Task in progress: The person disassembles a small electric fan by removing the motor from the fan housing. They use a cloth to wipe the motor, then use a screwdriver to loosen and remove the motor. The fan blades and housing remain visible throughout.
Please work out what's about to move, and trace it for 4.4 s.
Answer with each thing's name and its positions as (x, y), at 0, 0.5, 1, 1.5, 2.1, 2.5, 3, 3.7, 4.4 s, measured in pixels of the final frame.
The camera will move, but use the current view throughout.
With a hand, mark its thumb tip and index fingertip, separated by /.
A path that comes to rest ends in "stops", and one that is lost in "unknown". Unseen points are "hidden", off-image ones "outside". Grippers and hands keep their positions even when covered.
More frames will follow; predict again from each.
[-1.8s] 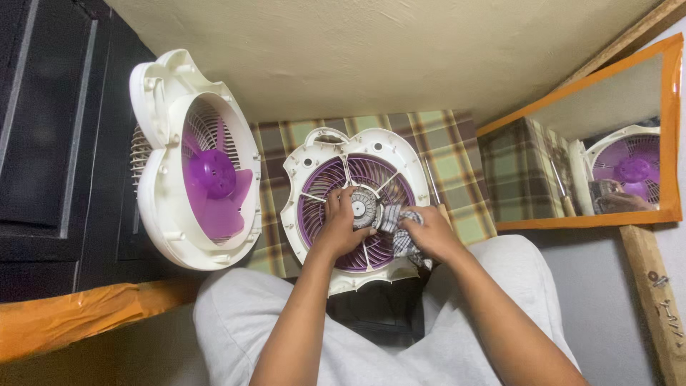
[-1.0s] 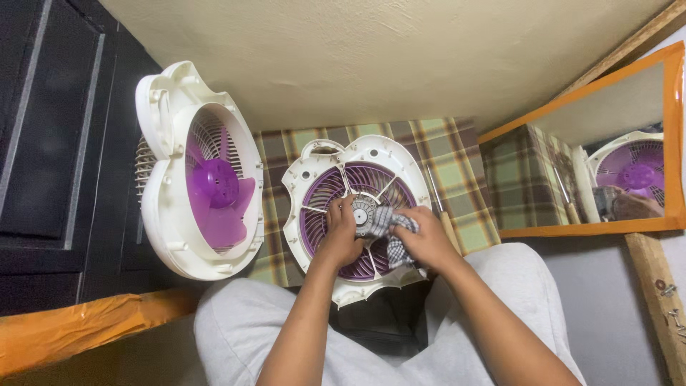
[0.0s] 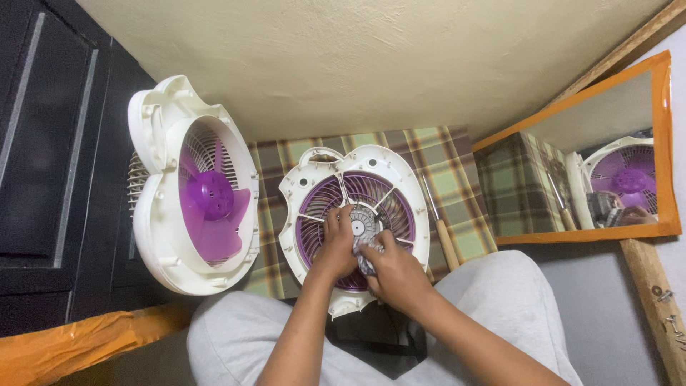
black-and-white checkered cloth: (369, 252) (366, 229) (387, 244) (405, 244) (383, 247) (371, 280) (397, 290) (458, 179) (439, 162)
left hand: (361, 250)/(350, 204) (356, 248)/(352, 202) (364, 254)/(354, 202) (367, 253)/(339, 197) (343, 234)/(347, 203) (370, 239)/(340, 203) (369, 241)/(340, 206) (380, 250)/(346, 198) (369, 229)/(334, 198)
right hand: (373, 275)/(361, 247) (367, 257)/(355, 226) (390, 245)/(389, 218) (405, 241)/(403, 223) (386, 270)/(381, 238) (385, 299)/(372, 264) (400, 292)/(395, 267) (466, 174)/(478, 169) (441, 185)/(452, 176)

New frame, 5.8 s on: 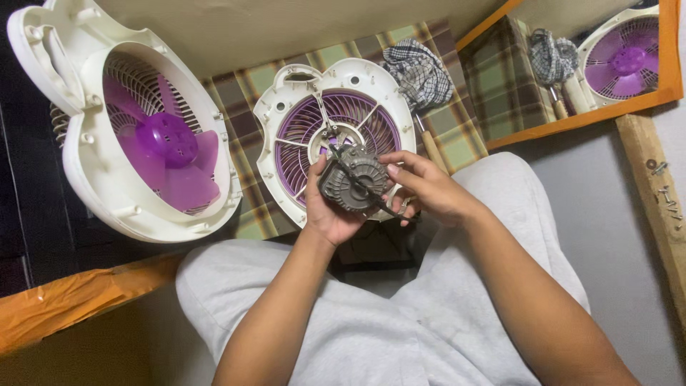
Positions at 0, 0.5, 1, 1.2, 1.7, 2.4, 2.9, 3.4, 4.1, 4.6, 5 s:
grey metal fan motor with black cord: (353, 180) (351, 173) (357, 177) (362, 185) (357, 179) (354, 177) (354, 166) (332, 154) (332, 151) (331, 158) (325, 156)
left hand: (319, 154)/(370, 153) (322, 152)/(366, 151) (334, 153)/(374, 158) (339, 156)/(382, 168) (332, 153)/(382, 165) (328, 152)/(378, 162) (336, 148)/(354, 147) (328, 143)/(315, 137) (327, 144)/(315, 141) (340, 149)/(310, 154) (346, 150)/(306, 152)
right hand: (390, 168)/(378, 162) (402, 154)/(401, 141) (408, 126)/(400, 117) (399, 128)/(392, 119) (391, 132)/(384, 124) (389, 135)/(383, 126) (396, 129)/(390, 124) (370, 170)/(373, 162) (360, 167)/(361, 164) (350, 178)/(367, 161) (353, 174)/(352, 160)

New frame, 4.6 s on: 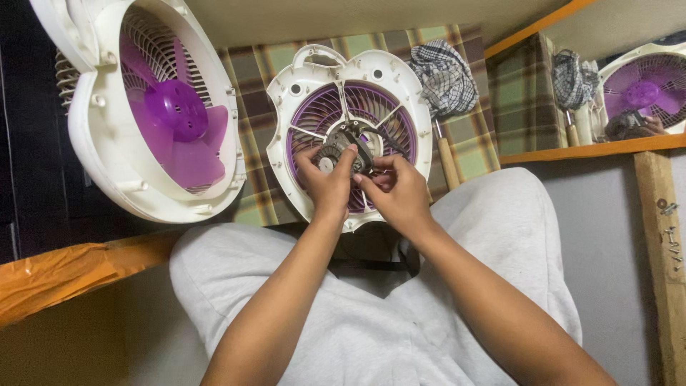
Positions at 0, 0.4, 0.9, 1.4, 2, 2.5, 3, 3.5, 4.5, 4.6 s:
grey metal fan motor with black cord: (341, 155) (336, 154) (337, 151) (337, 151) (345, 154) (360, 161) (374, 170) (389, 188) stops
left hand: (352, 147)/(319, 148) (358, 150)/(315, 146) (363, 149)/(319, 140) (364, 148)/(316, 137) (369, 152)/(318, 144) (383, 176)/(340, 131) (396, 182)/(366, 149) (395, 211)/(391, 169) (395, 215)/(391, 151) (398, 216)/(394, 153)
right hand: (358, 180)/(378, 164) (364, 176)/(365, 162) (369, 171)/(372, 164) (364, 172)/(368, 164) (364, 169)/(370, 168) (409, 132)/(405, 126) (372, 160)/(369, 145) (403, 163)/(388, 159) (397, 172)/(391, 149) (392, 172)/(387, 150)

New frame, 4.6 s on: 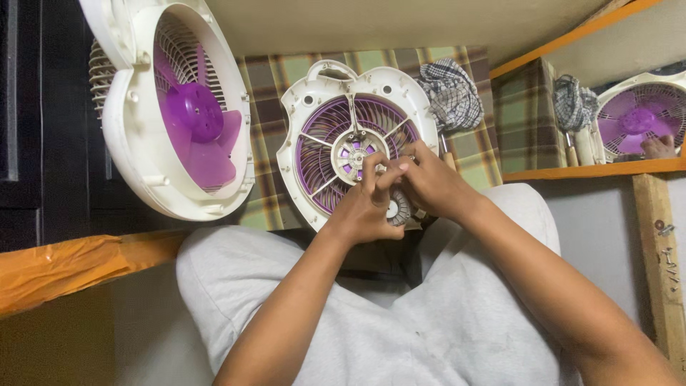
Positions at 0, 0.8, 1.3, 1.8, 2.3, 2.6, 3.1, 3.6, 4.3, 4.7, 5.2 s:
grey metal fan motor with black cord: (393, 203) (351, 150) (355, 140) (357, 143) stops
left hand: (402, 227)/(403, 165) (368, 157)/(299, 116) (368, 142)/(311, 101) (371, 149)/(317, 110) (375, 153)/(326, 117) (388, 198)/(375, 178) (374, 190)/(381, 185) (334, 151)/(332, 143) (320, 147)/(325, 138) (327, 144)/(333, 134) (377, 170)/(374, 164)
right hand: (398, 184)/(395, 162) (441, 150)/(429, 152) (428, 145)/(417, 147) (417, 146)/(407, 152) (418, 143)/(408, 150) (399, 166)/(390, 172) (398, 181)/(393, 178) (398, 173)/(399, 169) (396, 147)/(390, 141) (394, 151)/(391, 152) (410, 138)/(403, 136)

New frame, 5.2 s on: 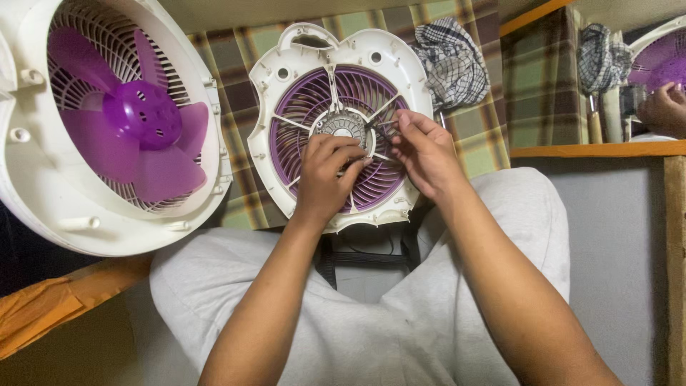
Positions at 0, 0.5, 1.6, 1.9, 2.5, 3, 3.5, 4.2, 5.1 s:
wooden-handled screwdriver: (443, 122) (443, 122) (443, 122) (443, 122) (443, 122) (440, 142) (447, 136) (471, 152) (416, 146)
left hand: (365, 162)/(361, 155) (364, 163)/(360, 154) (309, 126)/(304, 116) (310, 127)/(305, 114) (311, 125)/(307, 111) (312, 132)/(314, 116) (347, 153)/(322, 106) (351, 164)/(312, 111) (353, 164)/(316, 111)
right hand: (406, 119)/(399, 115) (402, 123)/(397, 117) (365, 158)/(364, 147) (366, 159)/(365, 149) (369, 158)/(371, 149) (430, 154)/(448, 129) (447, 180)/(466, 159) (538, 151)/(547, 122) (433, 159)/(453, 118)

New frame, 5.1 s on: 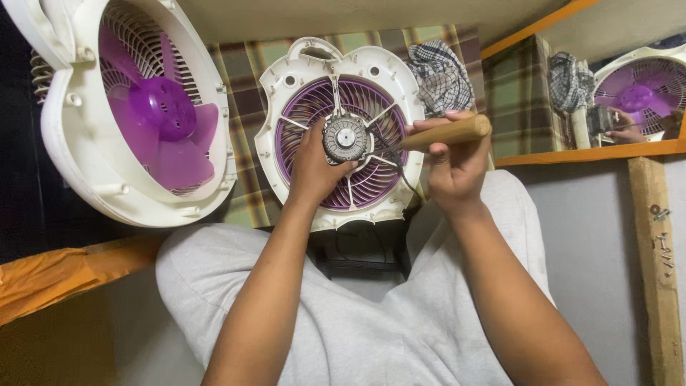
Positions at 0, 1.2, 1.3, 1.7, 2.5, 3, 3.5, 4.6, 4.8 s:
wooden-handled screwdriver: (418, 139) (407, 139) (406, 139) (409, 149) (412, 151) (404, 154) (405, 154) (403, 158) (397, 150)
left hand: (356, 165)/(322, 117) (356, 163)/(321, 117) (355, 164)/(321, 117) (349, 169)/(324, 118) (343, 155)/(324, 120) stops
right hand: (433, 149)/(449, 116) (435, 141)/(454, 122) (422, 137)/(447, 123) (435, 163)/(447, 133) (426, 156)/(462, 145) (412, 155)/(437, 144) (420, 168)/(445, 147) (415, 162)/(448, 149) (419, 163)/(439, 139)

